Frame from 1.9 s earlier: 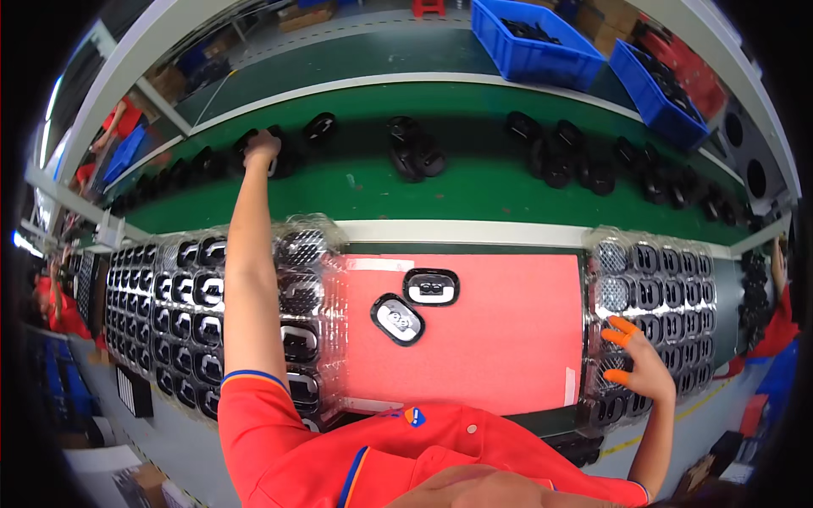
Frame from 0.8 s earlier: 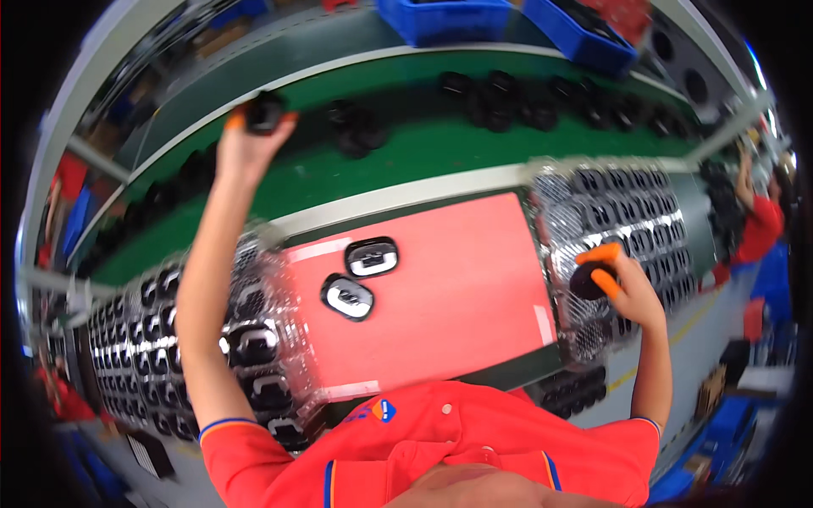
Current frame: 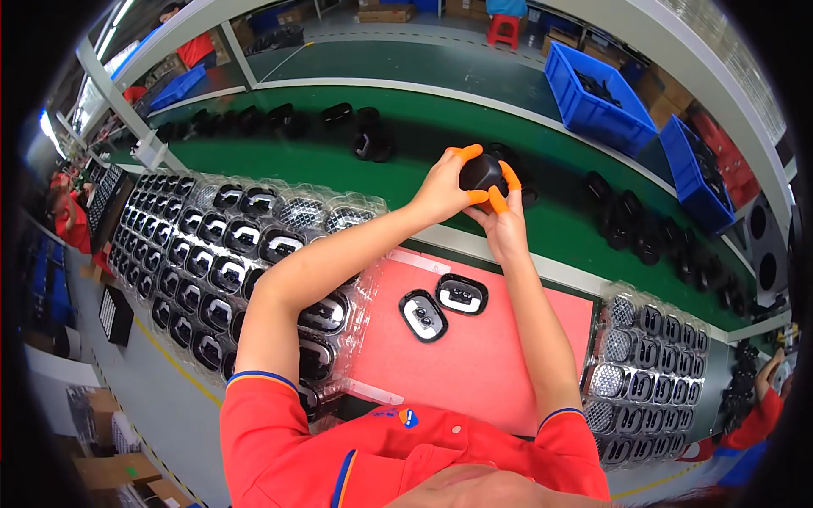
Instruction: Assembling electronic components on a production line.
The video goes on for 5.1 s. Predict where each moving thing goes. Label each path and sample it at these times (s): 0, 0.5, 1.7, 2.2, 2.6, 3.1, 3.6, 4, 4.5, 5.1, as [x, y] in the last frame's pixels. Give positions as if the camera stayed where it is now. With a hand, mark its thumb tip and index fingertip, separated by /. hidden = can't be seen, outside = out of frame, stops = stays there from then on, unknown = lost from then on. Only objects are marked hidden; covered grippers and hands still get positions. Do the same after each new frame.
glossy black case lid: [479, 174] [464, 160] [325, 146] stops
black earbud case base: [495, 184] [487, 180] [339, 150] stops
left hand: [483, 195]/[471, 149] [456, 147]/[466, 141] [301, 127]/[287, 116] [367, 56]/[366, 42] [498, 37]/[495, 9] [460, 237]/[466, 173] [524, 365]/[546, 346] [548, 413]/[574, 404] [548, 426]/[581, 414] [571, 425]/[606, 421]
right hand: [495, 187]/[499, 166] [506, 185]/[503, 167] [476, 214]/[473, 206] [461, 218]/[457, 211] [457, 225]/[454, 219] [465, 226]/[463, 220] stops

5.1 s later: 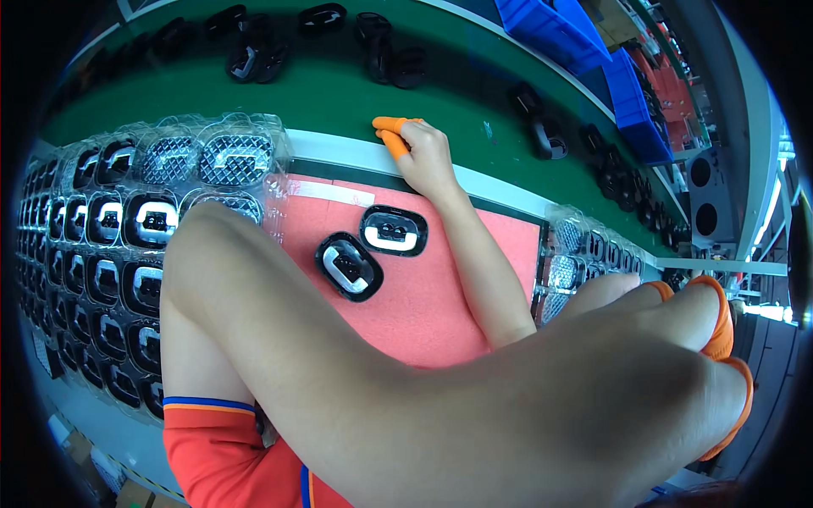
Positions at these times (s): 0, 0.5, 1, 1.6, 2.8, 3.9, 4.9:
glossy black case lid: [321, 18] hidden hidden hidden [371, 22] [388, 68] [417, 70]
black earbud case base: hidden hidden hidden hidden hidden [606, 191] [427, 84]
left hand: [606, 454]/[643, 448] [639, 417]/[636, 401] [609, 368]/[611, 358] [559, 323]/[568, 311] [378, 38]/[383, 5] [374, 35]/[398, 48] [411, 82]/[412, 36]
right hand: [388, 137]/[384, 128] [388, 132]/[384, 126] [383, 134]/[379, 124] [383, 135]/[385, 131] [361, 135]/[354, 128] [614, 193]/[616, 181] [449, 87]/[449, 61]

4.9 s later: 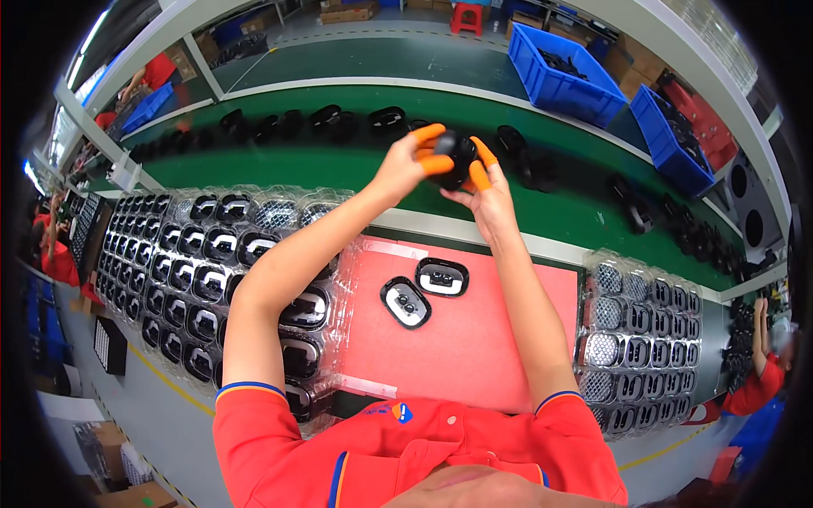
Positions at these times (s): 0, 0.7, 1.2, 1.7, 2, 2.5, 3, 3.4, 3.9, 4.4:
glossy black case lid: [448, 155] [333, 153] [352, 155] [370, 157] [381, 158] stops
black earbud case base: [462, 165] [348, 156] hidden hidden hidden hidden hidden hidden [422, 168] [422, 168]
glossy black case lid: [386, 119] [386, 119] [411, 121] [407, 109] [437, 153] [455, 159] [452, 164] [430, 148] [326, 149] hidden
black earbud case base: hidden hidden [637, 319] [569, 204] [462, 156] [470, 163] [467, 171] [464, 164] [347, 149] hidden
left hand: [444, 165]/[441, 130] [340, 136]/[342, 128] [391, 130]/[398, 103] [398, 106]/[401, 105] [429, 141]/[434, 137] [463, 187]/[449, 145] [457, 189]/[447, 148] [412, 138]/[427, 124] [325, 139]/[328, 133] [380, 132]/[386, 103]
right hand: [472, 165]/[472, 144] [645, 296]/[645, 272] [639, 323]/[645, 297] [566, 203]/[569, 179] [482, 153]/[480, 135] [471, 171]/[477, 142] [468, 174]/[474, 148] [480, 164]/[481, 139] [624, 250]/[620, 231] [629, 363]/[635, 331]

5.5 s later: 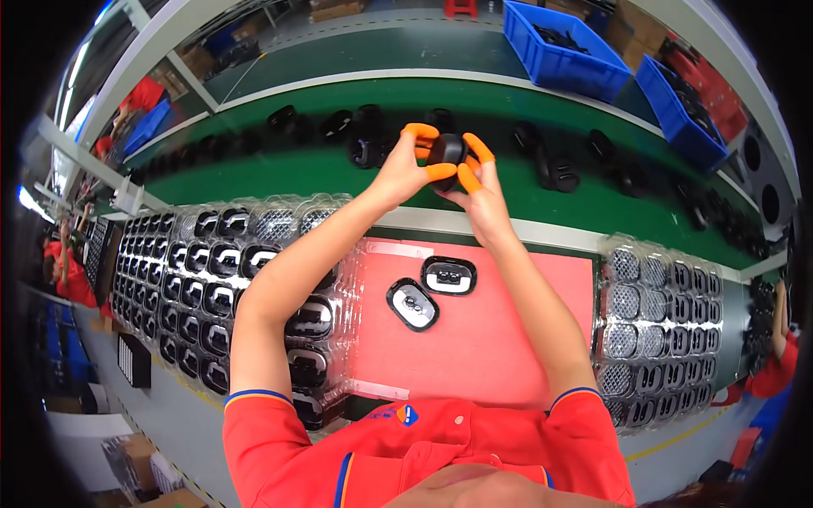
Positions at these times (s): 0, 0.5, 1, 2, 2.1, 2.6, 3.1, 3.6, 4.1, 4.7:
glossy black case lid: [443, 157] [447, 158] [430, 149] hidden hidden [345, 150] stops
black earbud case base: [457, 165] [460, 165] [454, 159] hidden hidden [363, 151] stops
glossy black case lid: hidden hidden hidden hidden hidden [325, 78] [456, 173] [457, 157] [433, 149] [314, 148]
black earbud case base: hidden hidden hidden hidden hidden [644, 375] [519, 196] [473, 160] [465, 157] [332, 148]
left hand: [450, 171]/[432, 136] [458, 181]/[439, 137] [428, 153]/[429, 125] [368, 132]/[360, 100] [368, 140]/[367, 105] [329, 74]/[331, 69] [460, 164]/[449, 147] [465, 175]/[446, 131] [429, 148]/[437, 126] [293, 134]/[298, 130]
right hand: [463, 167]/[466, 139] [461, 172]/[470, 144] [473, 166]/[470, 144] [518, 142]/[507, 132] [545, 150]/[534, 134] [653, 381]/[659, 347] [551, 185]/[532, 169] [478, 161]/[473, 134] [485, 154]/[480, 132] [652, 262]/[646, 239]

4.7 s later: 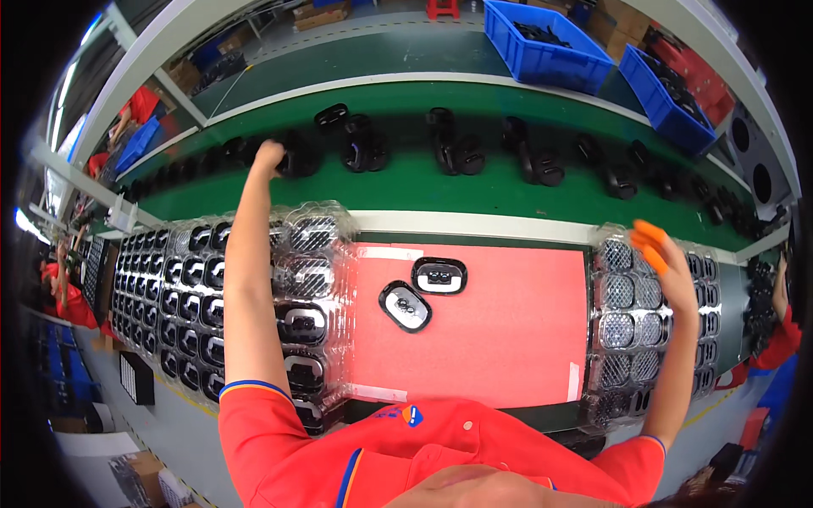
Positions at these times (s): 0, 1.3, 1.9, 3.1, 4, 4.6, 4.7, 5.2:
glossy black case lid: [285, 161] [326, 160] stops
black earbud case base: [302, 159] [371, 159] stops
glossy black case lid: hidden [337, 106] [409, 174] [399, 164] [277, 176] stops
black earbud case base: hidden [657, 287] [425, 176] [435, 174] [296, 176] stops
glossy black case lid: hidden hidden hidden hidden [253, 144] [253, 156] [256, 157] [276, 115]
black earbud case base: hidden hidden hidden hidden [673, 245] [655, 193] [641, 182] [494, 144]
left hand: [263, 150]/[267, 144] [326, 108]/[332, 103] [423, 170]/[409, 146] [386, 151]/[394, 132] [254, 154]/[257, 143] [265, 177]/[265, 166] [269, 185]/[267, 169] [302, 115]/[287, 112]
right hand: [639, 242]/[631, 218] [655, 274]/[651, 250] [442, 168]/[437, 142] [466, 163]/[457, 142] [674, 256]/[677, 229] [664, 194]/[667, 180] [653, 182]/[654, 165] [520, 138]/[504, 117]

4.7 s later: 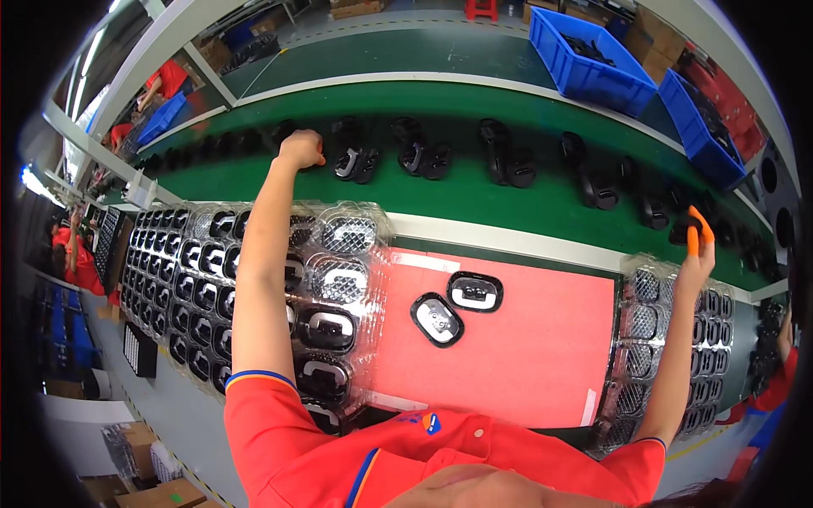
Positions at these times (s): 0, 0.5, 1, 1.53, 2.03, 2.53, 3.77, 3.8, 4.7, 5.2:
glossy black case lid: [313, 140] [347, 100] [491, 194] [492, 186] [310, 115] hidden [345, 174] stops
black earbud case base: [686, 230] [578, 183] [513, 202] [525, 198] [334, 114] hidden [363, 172] stops
black lid with silver insert: [475, 292] [475, 292] [475, 292] [475, 292] [475, 292] [475, 292] [463, 193] [460, 194] [476, 196] [489, 199]
black earbud case base: hidden hidden hidden hidden hidden [697, 330] [523, 176] [517, 180] [505, 197] [500, 204]
left hand: [317, 169]/[318, 153] [367, 105]/[350, 100] [471, 169]/[468, 164] [476, 180]/[471, 149] [293, 107]/[293, 106] [361, 119]/[353, 100] [456, 168]/[473, 180] [454, 167]/[472, 179] [469, 192]/[479, 176] [491, 218]/[484, 171]
right hand: [693, 230]/[696, 213] [584, 169]/[571, 145] [514, 195]/[515, 164] [526, 190]/[524, 161] [687, 193]/[682, 171] [700, 328]/[710, 305] [558, 169]/[535, 150] [551, 175]/[531, 155] [524, 195]/[518, 173] [503, 204]/[507, 179]

